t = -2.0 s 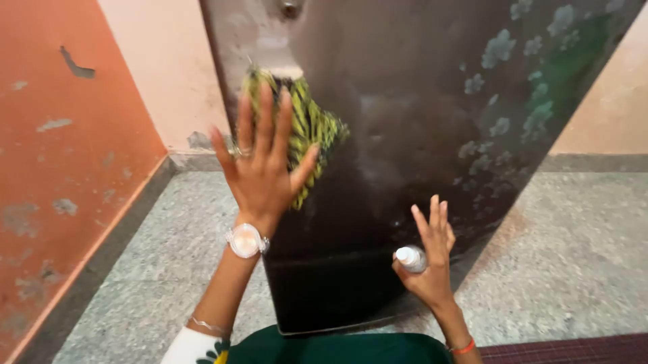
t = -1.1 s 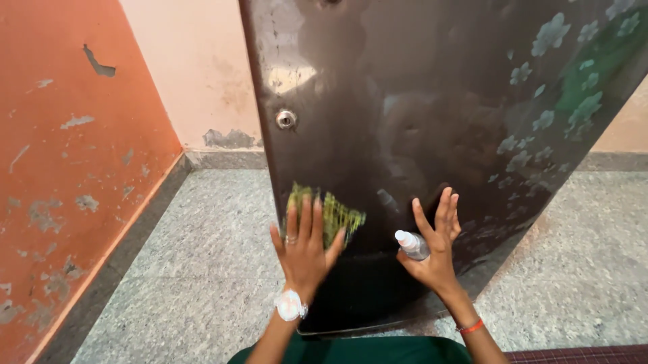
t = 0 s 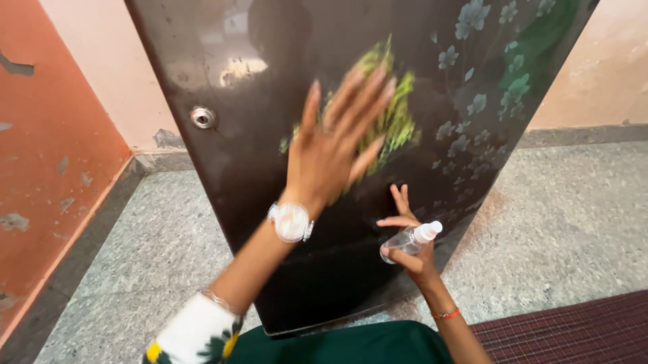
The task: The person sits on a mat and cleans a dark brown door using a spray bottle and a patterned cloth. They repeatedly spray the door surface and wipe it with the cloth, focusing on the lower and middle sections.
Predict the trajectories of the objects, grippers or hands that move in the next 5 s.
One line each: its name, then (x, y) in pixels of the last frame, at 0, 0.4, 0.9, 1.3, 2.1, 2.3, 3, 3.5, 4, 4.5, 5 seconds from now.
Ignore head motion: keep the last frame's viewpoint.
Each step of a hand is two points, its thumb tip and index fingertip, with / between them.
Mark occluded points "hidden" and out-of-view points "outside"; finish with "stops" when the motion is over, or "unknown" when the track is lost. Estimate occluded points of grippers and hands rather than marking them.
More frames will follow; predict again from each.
green and black patterned cloth: (364, 116) (408, 86) (433, 148) (483, 54) (509, 51) (520, 61) (436, 101) (271, 199) (242, 186) (268, 107) (296, 246)
clear spray bottle with white nozzle: (409, 242) (399, 249) (457, 244) (468, 228) (463, 236) (459, 237) (444, 252) (392, 219) (388, 217) stops
left hand: (381, 139)/(388, 88) (420, 123)/(434, 73) (432, 179)/(466, 137) (483, 85)/(509, 39) (523, 69)/(520, 23) (532, 88)/(546, 41) (440, 142)/(463, 78) (296, 206)/(264, 179) (274, 193)/(228, 163) (303, 126)/(266, 79) (322, 256)/(288, 231)
right hand: (386, 251)/(382, 226) (376, 258)/(373, 236) (429, 241)/(441, 213) (446, 224)/(464, 189) (442, 232)/(459, 198) (439, 236)/(457, 202) (415, 253)/(435, 212) (363, 221)/(398, 167) (365, 223)/(398, 168) (362, 224)/(395, 169) (368, 226)/(398, 170)

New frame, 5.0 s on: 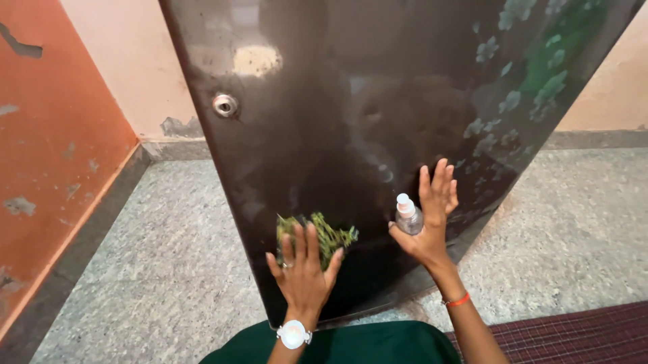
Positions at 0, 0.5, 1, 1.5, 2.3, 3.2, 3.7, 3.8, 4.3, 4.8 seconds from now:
green and black patterned cloth: (316, 241) (365, 64) (367, 206) (391, 155) (443, 48) (460, 142) (535, 89) (523, 136) (427, 211) (366, 88)
clear spray bottle with white nozzle: (408, 215) (407, 220) (418, 223) (424, 225) (501, 205) (509, 216) (520, 221) (523, 225) (521, 259) (424, 198)
left hand: (341, 252)/(308, 226) (411, 94)/(377, 31) (387, 228)/(398, 193) unknown
right hand: (391, 223)/(425, 166) (393, 224)/(422, 170) (396, 231)/(422, 174) (402, 233)/(421, 180) (475, 217)/(487, 160) (490, 219)/(501, 169) (508, 218)/(515, 174) (512, 221)/(513, 180) (506, 256)/(504, 216) (400, 218)/(392, 128)

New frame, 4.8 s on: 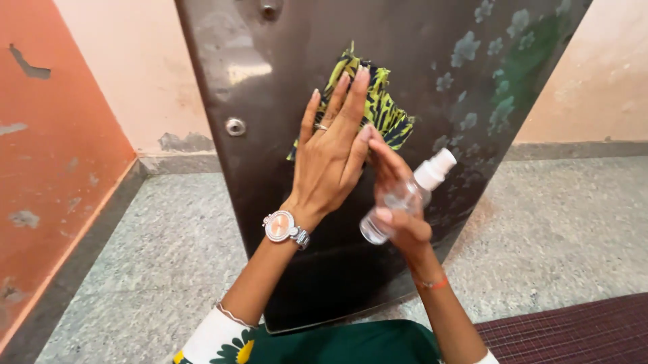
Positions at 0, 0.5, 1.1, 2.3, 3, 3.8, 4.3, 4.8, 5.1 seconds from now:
green and black patterned cloth: (354, 106) (336, 108) (419, 38) (391, 222) (438, 190) (468, 205) (461, 63) (449, 99) (300, 57)
clear spray bottle with white nozzle: (405, 198) (336, 184) (300, 167) (315, 179) (303, 181) (304, 180) (297, 182) (292, 175) (265, 169)
left hand: (368, 131)/(361, 76) (331, 216)/(325, 178) (311, 174)/(283, 147) (315, 193)/(292, 158) (310, 190)/(284, 159) (311, 186)/(283, 159) (303, 194)/(278, 161) (300, 194)/(281, 172) (281, 190)/(261, 165)
right hand: (384, 215)/(377, 139) (314, 195)/(338, 116) (354, 84)/(397, 38) (362, 246)/(379, 218) (408, 213)/(429, 189) (448, 213)/(474, 198) (408, 125)/(440, 81) (406, 144)/(425, 101) (284, 97)/(277, 53)

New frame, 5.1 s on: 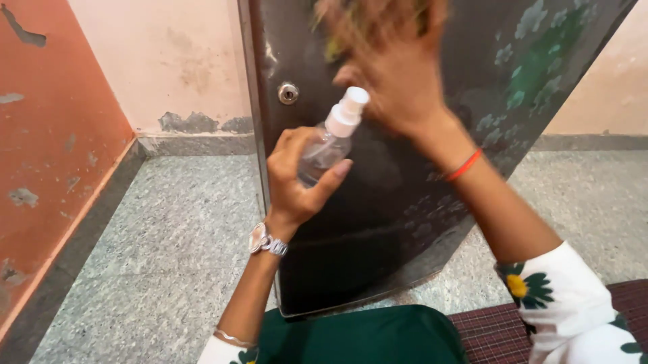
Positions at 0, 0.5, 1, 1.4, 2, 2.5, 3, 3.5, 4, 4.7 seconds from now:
green and black patterned cloth: (370, 20) (345, 206) (519, 165) (370, 215) (488, 195) (534, 110) (472, 181) (408, 63) (364, 41) (366, 230)
clear spray bottle with white nozzle: (330, 142) (327, 153) (335, 181) (337, 182) (340, 190) (343, 190) (353, 186) (358, 189) (354, 190) (346, 193)
left hand: (348, 164)/(324, 138) (342, 171)/(320, 148) (352, 187)/(325, 163) (351, 190)/(323, 160) (342, 185)/(325, 162) (349, 192)/(328, 164) (354, 195)/(331, 165) (358, 199)/(334, 166) (359, 197)/(334, 167) (352, 201)/(328, 175)
right hand: (347, 65)/(342, 15) (345, 227)/(336, 200) (501, 163)/(526, 154) (318, 230)/(347, 207) (468, 193)/(492, 185) (493, 134)/(531, 116) (425, 206)/(452, 182) (362, 118)/(366, 68) (315, 79)/(324, 44) (348, 246)/(342, 226)

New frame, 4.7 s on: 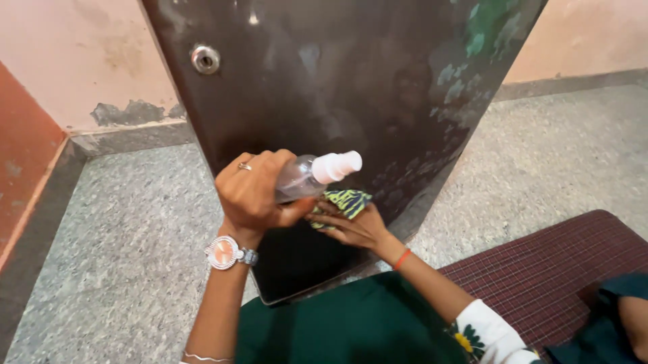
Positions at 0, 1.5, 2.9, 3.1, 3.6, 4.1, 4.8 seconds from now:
green and black patterned cloth: (339, 206) hidden (503, 102) (453, 154) (476, 47) outside (547, 6)
clear spray bottle with white nozzle: (309, 175) (303, 197) (289, 194) (292, 194) (295, 191) (294, 191) (288, 196)
left hand: (316, 183)/(287, 159) (308, 189)/(284, 168) (301, 195)/(269, 165) (294, 188)/(270, 163) (300, 184)/(274, 166) (304, 189)/(272, 166) (301, 190)/(268, 167)
right hand: (323, 225)/(314, 207) outside (480, 119)/(502, 103) (425, 171)/(451, 155) (419, 100)/(446, 61) outside (507, 15)/outside

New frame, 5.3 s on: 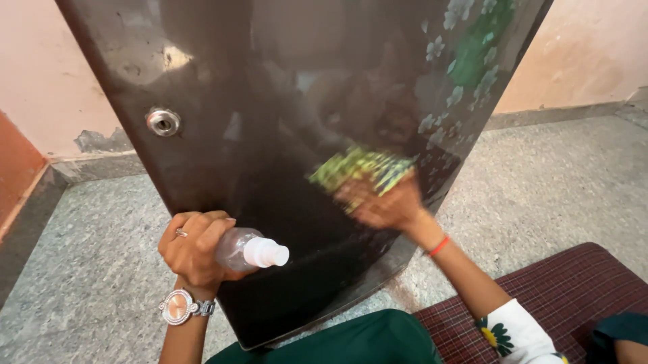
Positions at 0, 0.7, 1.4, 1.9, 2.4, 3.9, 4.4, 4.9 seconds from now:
green and black patterned cloth: (360, 174) (359, 203) (314, 231) (302, 208) (420, 59) outside (488, 118) (468, 38)
clear spray bottle with white nozzle: (247, 250) (249, 245) (252, 251) (251, 252) (254, 252) (252, 259) (245, 264) (246, 264)
left hand: (267, 244)/(226, 219) (263, 238)/(227, 214) (254, 225)/(230, 217) (251, 244)/(226, 220) (250, 247)/(227, 224) (254, 242)/(230, 227) (268, 243)/(227, 229) (269, 242)/(228, 231)
right hand: (356, 206)/(346, 180) (354, 227)/(341, 214) (301, 266)/(299, 236) (289, 251)/(285, 222) (372, 108)/(396, 75) outside (466, 133)/(489, 118) (430, 74)/(469, 34)

